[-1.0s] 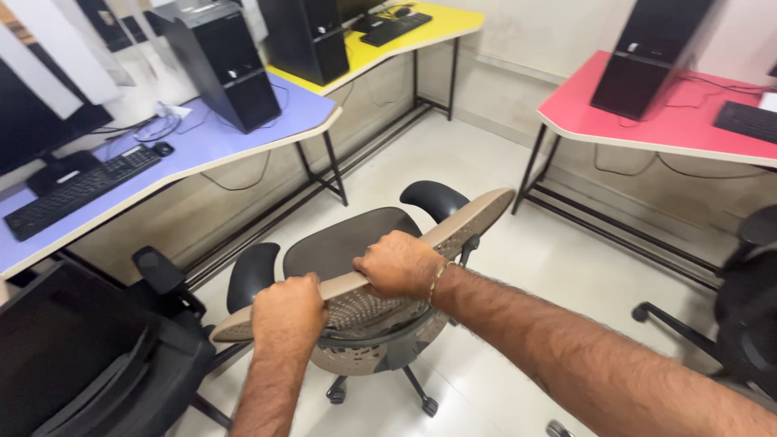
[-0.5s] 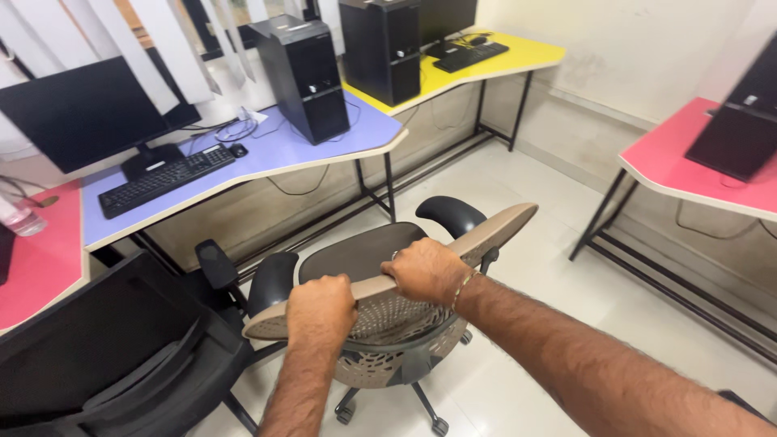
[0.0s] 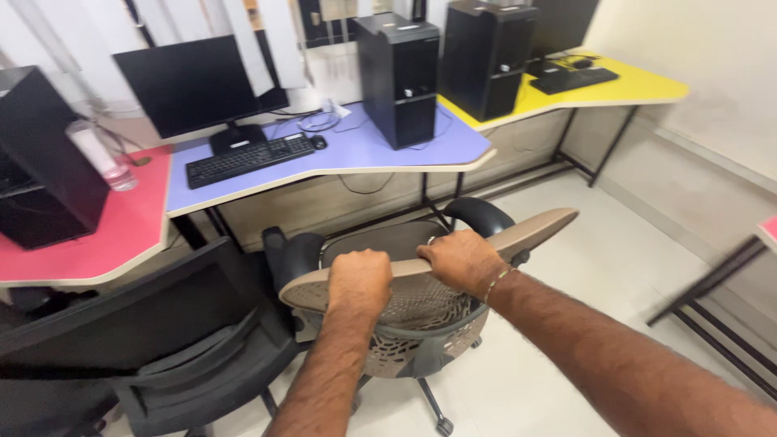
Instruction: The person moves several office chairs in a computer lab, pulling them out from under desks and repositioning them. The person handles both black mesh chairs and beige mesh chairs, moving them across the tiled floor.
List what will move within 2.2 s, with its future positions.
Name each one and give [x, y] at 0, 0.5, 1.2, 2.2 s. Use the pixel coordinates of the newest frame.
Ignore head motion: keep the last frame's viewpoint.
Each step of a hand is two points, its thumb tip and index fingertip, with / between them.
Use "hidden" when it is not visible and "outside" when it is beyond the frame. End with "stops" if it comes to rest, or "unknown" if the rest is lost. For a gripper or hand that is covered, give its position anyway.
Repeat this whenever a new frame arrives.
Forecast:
beige mesh office chair: [410, 306] [386, 249] [388, 245] [409, 245]
left hand: [378, 283]/[376, 277] [360, 217]/[362, 217] [354, 217]/[354, 213] [377, 237]/[371, 204]
right hand: [433, 263]/[425, 255] [405, 203]/[401, 200] [406, 208]/[399, 194] outside

